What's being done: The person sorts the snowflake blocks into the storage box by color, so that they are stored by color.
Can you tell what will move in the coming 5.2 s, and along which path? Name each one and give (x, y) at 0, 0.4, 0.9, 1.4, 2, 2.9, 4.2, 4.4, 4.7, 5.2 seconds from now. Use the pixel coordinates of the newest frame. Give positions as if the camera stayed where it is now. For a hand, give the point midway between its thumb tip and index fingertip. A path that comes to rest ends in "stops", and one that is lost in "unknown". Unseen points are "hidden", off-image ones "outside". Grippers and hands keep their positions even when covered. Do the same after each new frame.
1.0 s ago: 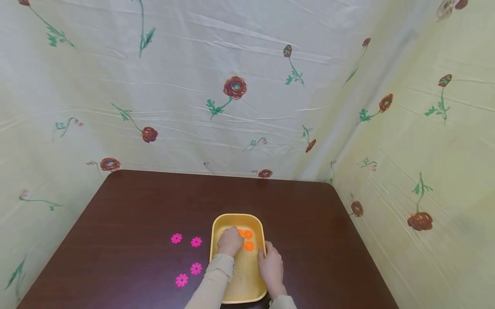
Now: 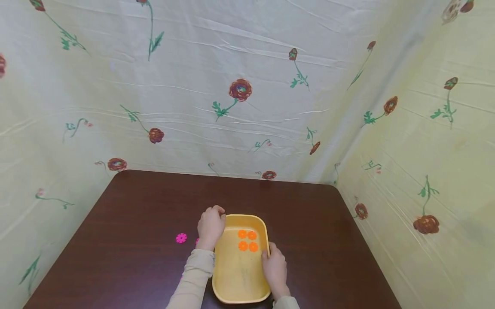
pink snowflake block: (181, 239) (181, 239) (181, 239) (181, 239) (183, 237) (184, 237) (204, 224) (212, 224) (222, 223) (234, 225)
left hand: (217, 213) (199, 218) (184, 227) (176, 234) (175, 237) (174, 235) (195, 220) (202, 219) (212, 218) (224, 220)

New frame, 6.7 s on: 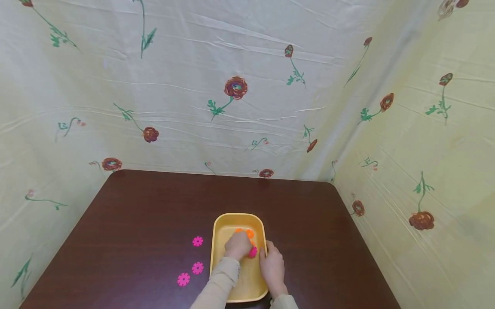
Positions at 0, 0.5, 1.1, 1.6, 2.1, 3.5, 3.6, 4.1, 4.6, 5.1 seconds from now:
left hand: (242, 247) (241, 250) (243, 251) (244, 247) (242, 235) (191, 234) (191, 235) (191, 240) (190, 238) (188, 233)

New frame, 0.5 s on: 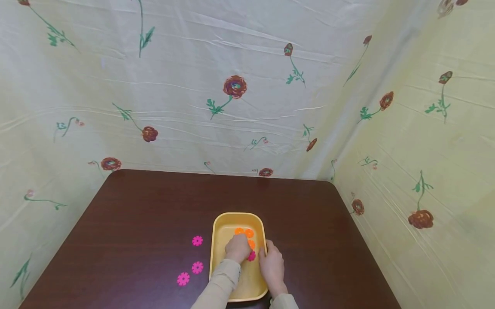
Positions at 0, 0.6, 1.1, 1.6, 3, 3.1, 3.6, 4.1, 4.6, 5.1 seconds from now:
left hand: (241, 249) (243, 251) (244, 247) (242, 234) (191, 233) (191, 234) (191, 239) (190, 238) stops

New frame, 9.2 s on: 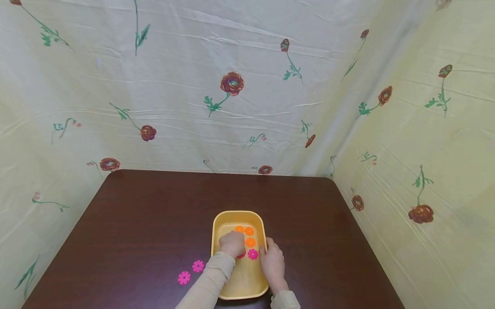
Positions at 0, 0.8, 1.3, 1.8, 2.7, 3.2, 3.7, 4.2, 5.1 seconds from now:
left hand: (234, 249) (233, 246) (233, 246) (234, 250) (216, 225) (201, 231) (197, 248) (194, 261) (190, 264)

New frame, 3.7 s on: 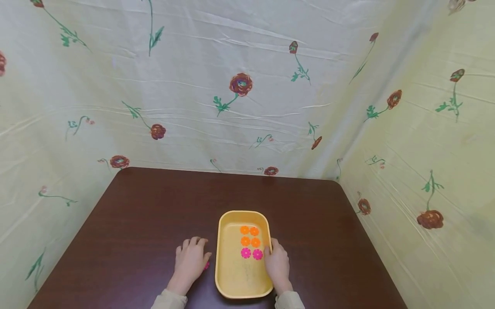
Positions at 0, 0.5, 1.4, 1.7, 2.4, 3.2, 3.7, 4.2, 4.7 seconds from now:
pink snowflake block: (207, 265) (207, 265) (205, 263) (205, 263) (205, 264) (205, 246) (226, 241) (246, 244) (255, 254)
left hand: (203, 246) (200, 259) (196, 261) (197, 261) (197, 259) (197, 241) (217, 236) (237, 237) (245, 248)

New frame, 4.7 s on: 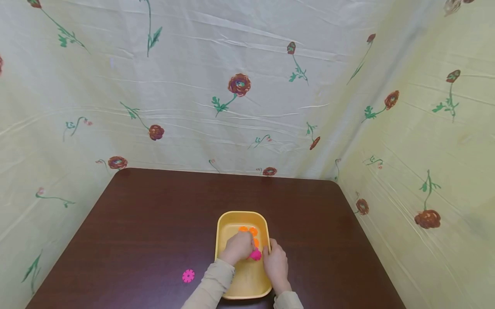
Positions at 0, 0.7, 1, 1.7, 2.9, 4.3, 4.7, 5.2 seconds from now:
pink snowflake block: (254, 254) (257, 265) (256, 268) stops
left hand: (244, 248) (247, 258) (248, 262) (248, 264) (244, 244) (186, 253) (188, 264) (187, 270)

